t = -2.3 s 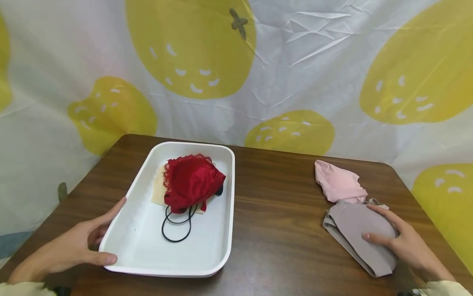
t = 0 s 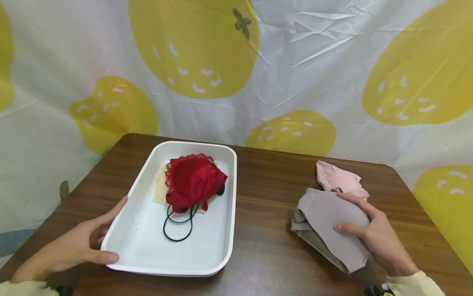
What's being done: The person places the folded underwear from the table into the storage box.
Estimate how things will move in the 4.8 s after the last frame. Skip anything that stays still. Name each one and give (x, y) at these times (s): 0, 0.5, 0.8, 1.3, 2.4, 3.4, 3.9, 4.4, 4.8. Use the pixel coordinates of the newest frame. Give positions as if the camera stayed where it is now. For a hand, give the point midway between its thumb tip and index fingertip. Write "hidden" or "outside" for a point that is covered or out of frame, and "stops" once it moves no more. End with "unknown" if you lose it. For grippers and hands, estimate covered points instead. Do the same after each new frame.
folded gray bra: (332, 227) (326, 228) (322, 225) (310, 220) (284, 207) (254, 204) (221, 209) (194, 221) (183, 232)
right hand: (333, 203) (327, 206) (322, 202) (311, 198) (287, 187) (259, 183) (228, 189) (198, 203) (185, 217)

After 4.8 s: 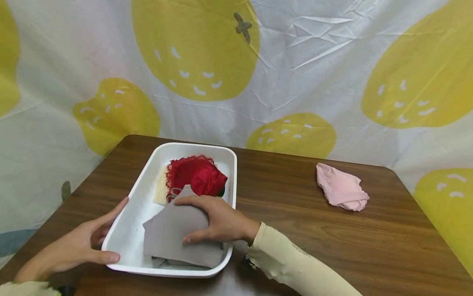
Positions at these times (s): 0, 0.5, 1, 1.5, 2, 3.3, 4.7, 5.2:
right hand: (185, 218) (188, 221) (188, 218) (196, 210) (236, 183) (332, 166) (334, 176) (325, 175)

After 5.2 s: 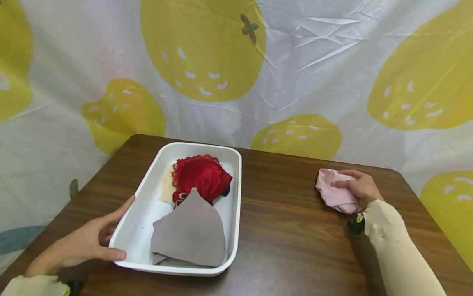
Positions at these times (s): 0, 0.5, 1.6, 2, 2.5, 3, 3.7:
folded pink underwear: (338, 191) (333, 187) (312, 184) (306, 187) (286, 193) (266, 195) (238, 198)
right hand: (330, 176) (323, 172) (304, 169) (297, 170) (279, 177) (262, 178) (240, 182)

